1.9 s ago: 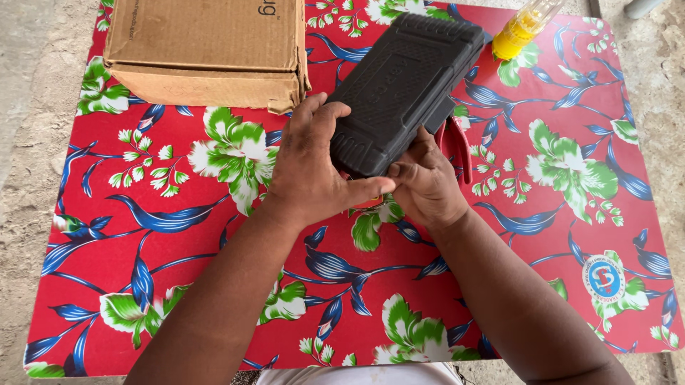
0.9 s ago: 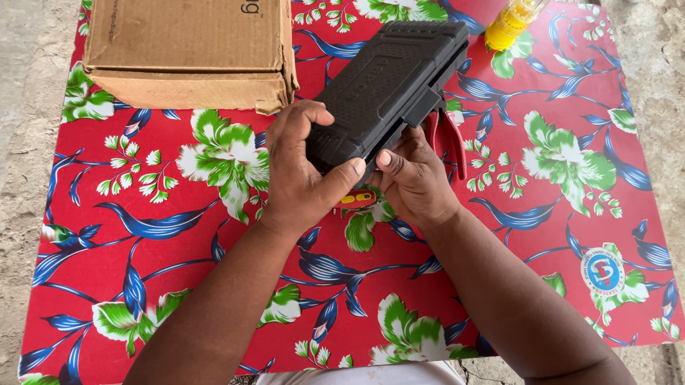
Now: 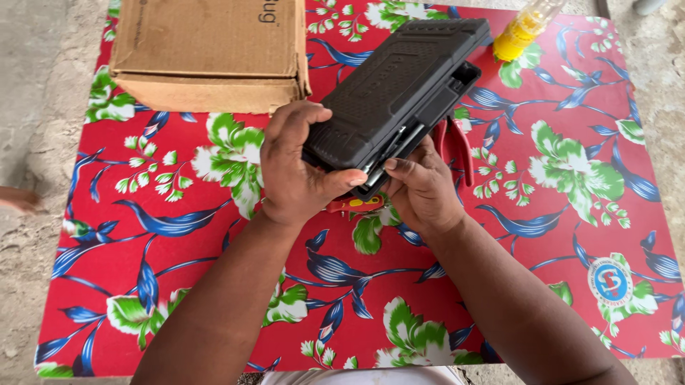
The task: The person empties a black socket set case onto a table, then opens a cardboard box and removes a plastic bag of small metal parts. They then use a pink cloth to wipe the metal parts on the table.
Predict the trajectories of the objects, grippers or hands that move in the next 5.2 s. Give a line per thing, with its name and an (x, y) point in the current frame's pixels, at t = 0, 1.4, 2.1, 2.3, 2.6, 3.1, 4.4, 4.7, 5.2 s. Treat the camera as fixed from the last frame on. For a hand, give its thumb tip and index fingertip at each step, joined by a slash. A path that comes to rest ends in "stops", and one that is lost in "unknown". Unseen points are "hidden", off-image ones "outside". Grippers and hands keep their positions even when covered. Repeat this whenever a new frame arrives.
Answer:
black socket set case: (394, 102) (376, 98) (322, 90) (317, 90) (310, 87) (325, 80) (315, 72) (313, 74) (306, 77)
ratchet wrench with red and black handle: hidden (385, 96) (367, 96) (362, 98) (351, 93) (353, 92) (347, 96) (348, 101) (335, 98)
black-handled socket driver: hidden (408, 94) (387, 98) (382, 100) (368, 95) (365, 97) (359, 105) (362, 110) (347, 105)
long steel extension bar: hidden (399, 146) (367, 155) (364, 155) (351, 153) (338, 147) (327, 149) (329, 157) (316, 154)
medium steel extension bar: hidden (376, 153) (351, 159) (346, 159) (336, 157) (328, 148) (315, 149) (317, 153) (305, 150)
short steel extension bar: hidden (339, 148) (319, 154) (314, 155) (305, 151) (303, 141) (289, 135) (291, 137) (281, 135)
steel sliding T-bar: hidden hidden (304, 170) (301, 171) (295, 171) hidden (279, 159) (282, 161) (272, 158)
left hand: (367, 178)/(320, 110) (323, 125)/(307, 90) (252, 107)/(265, 90) (245, 104)/(258, 87) (248, 102)/(252, 78) (272, 78)/(266, 59) (248, 53)/(250, 48) (245, 53)/(253, 50) (230, 43)/(237, 45)
right hand: (389, 163)/(390, 123) (383, 165)/(382, 118) (356, 173)/(368, 136) (356, 174)/(370, 137) (363, 170)/(395, 117) (352, 166)/(377, 113) (407, 85)/(414, 76) (390, 1)/outside (404, 131)/(406, 134)

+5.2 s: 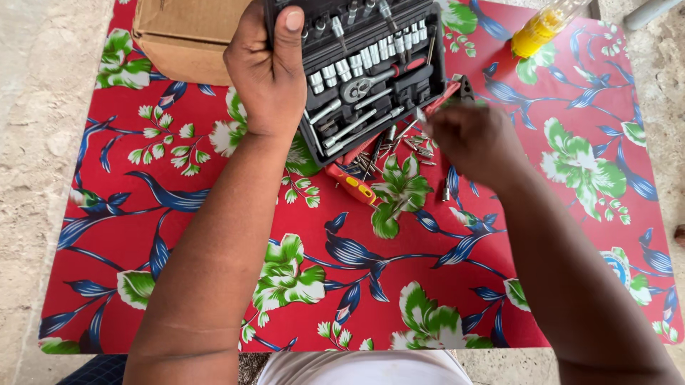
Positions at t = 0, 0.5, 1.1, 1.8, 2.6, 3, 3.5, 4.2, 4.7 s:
black socket set case: (356, 56) (371, 56) (377, 61) (375, 70) (367, 60) (363, 62) (366, 62) (374, 68) (372, 64)
ratchet wrench with red and black handle: (382, 78) (397, 81) (411, 81) (406, 84) (384, 93) (376, 94) (391, 105) (426, 141) (383, 169)
black-handled socket driver: (394, 87) (412, 90) (435, 84) (424, 91) hidden hidden hidden hidden (463, 151)
long steel extension bar: (364, 130) (384, 135) (387, 140) (389, 160) (412, 185) stops
medium steel extension bar: (350, 127) (370, 131) (380, 131) (380, 163) (403, 179) stops
short steel extension bar: (325, 111) (342, 116) (348, 116) (344, 119) (344, 118) (341, 116) (342, 115) (342, 118) (334, 120)
steel sliding T-bar: (314, 134) (333, 142) (339, 139) (335, 141) stops
left hand: (292, 14)/(292, 18) (313, 30)/(311, 20) (318, 31)/(318, 29) (314, 38)/(314, 34) (317, 38)/(314, 29) stops
right hand: (436, 119)/(436, 122) (360, 286)/(321, 249) (405, 156)/(398, 114) (400, 152)/(394, 139) (388, 116)/(383, 90) (385, 118)/(378, 89) (392, 117)/(379, 93) (434, 149)/(411, 141) (348, 140)/(348, 107)

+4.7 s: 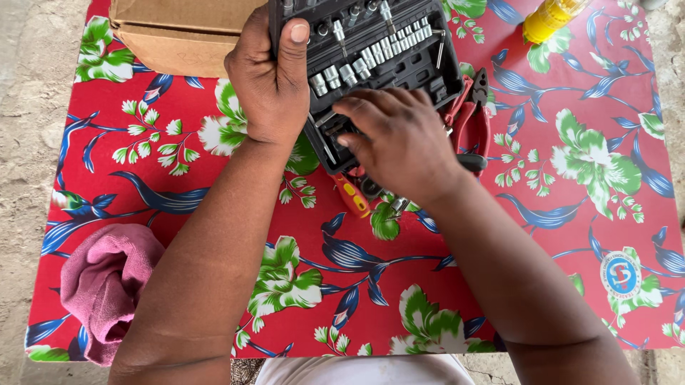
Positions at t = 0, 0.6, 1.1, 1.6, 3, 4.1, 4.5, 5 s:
short steel extension bar: (325, 118) (338, 136) hidden hidden hidden hidden hidden hidden
steel sliding T-bar: (323, 140) (324, 142) (323, 142) (316, 131) (374, 172) stops
right hand: (341, 139)/(340, 103) (349, 141)/(352, 127) (355, 139)/(353, 123) (315, 147)/(322, 122) (361, 103)/(345, 79) (385, 113)/(381, 97) (420, 137)/(408, 122) (374, 91)/(384, 59)

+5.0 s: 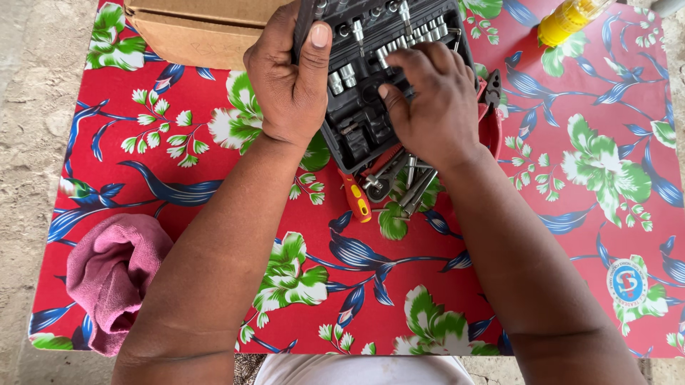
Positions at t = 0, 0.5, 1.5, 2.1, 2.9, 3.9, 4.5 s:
black socket set case: (377, 59) (378, 60) (382, 57) (415, 67) (437, 71) (435, 74) (409, 71)
left hand: (322, 30)/(322, 9) (321, 30)/(321, 8) (339, 39)/(335, 16) (392, 70)/(378, 35) (407, 96)/(390, 42) (406, 95)/(391, 45) (346, 31)/(333, 16)
right hand: (386, 87)/(398, 54) (411, 60)/(420, 50) (401, 88)/(412, 49) (412, 76)/(452, 41) (408, 73)/(445, 33) (411, 70)/(434, 48) (443, 87)/(442, 79)

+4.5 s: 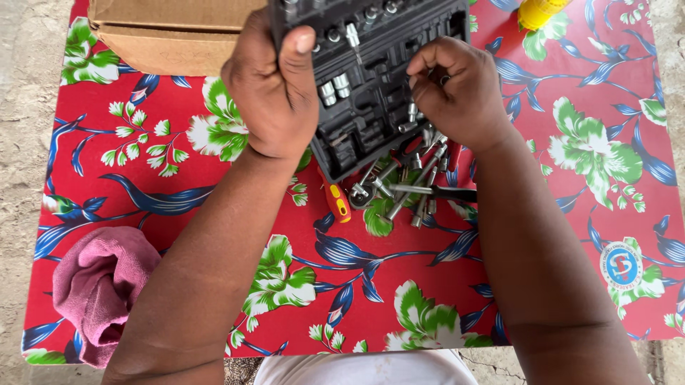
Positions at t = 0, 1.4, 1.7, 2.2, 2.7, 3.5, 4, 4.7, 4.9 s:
black socket set case: (377, 64) (347, 45) (346, 43) (349, 47) (351, 48) (363, 42) (375, 48) stops
left hand: (307, 28)/(296, 13) outside/(251, 3) outside outside outside/(258, 2) (276, 12)/outside (305, 28)/outside (319, 38)/(306, 10) (321, 39)/(310, 13)
right hand: (420, 79)/(418, 71) (374, 123)/(382, 92) (402, 96)/(410, 90) (424, 54)/(428, 39) (418, 58)/(416, 47) (346, 101)/(349, 63) (324, 101)/(352, 80) (322, 112)/(337, 94) (322, 114)/(336, 95)

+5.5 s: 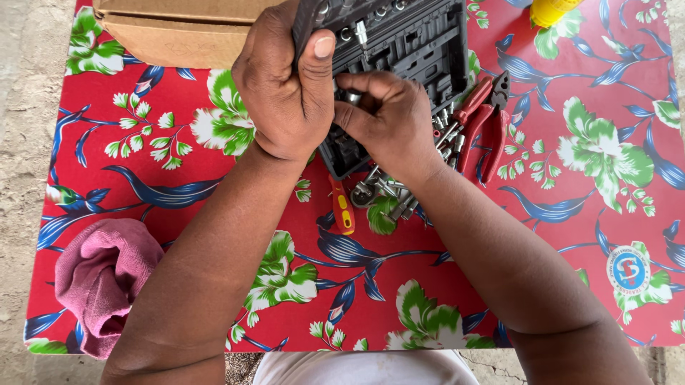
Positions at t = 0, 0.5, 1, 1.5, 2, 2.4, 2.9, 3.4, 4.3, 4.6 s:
left hand: (328, 37)/(317, 15) (332, 37)/(320, 12) (296, 23)/(294, 4) (325, 30)/(321, 13) (301, 21)/(303, 10) (334, 39)/(329, 21) (325, 36)/(323, 21) (314, 30)/(312, 18) (314, 30)/(314, 26) (314, 31)/(316, 26)
right hand: (331, 109)/(340, 88) (339, 105)/(347, 100) (386, 158)/(390, 138) (374, 67)/(381, 71) (394, 118)/(414, 118) (403, 39)/(422, 13) (404, 40)/(414, 20) (418, 27)/(425, 42) (484, 8)/outside (480, 1)/outside

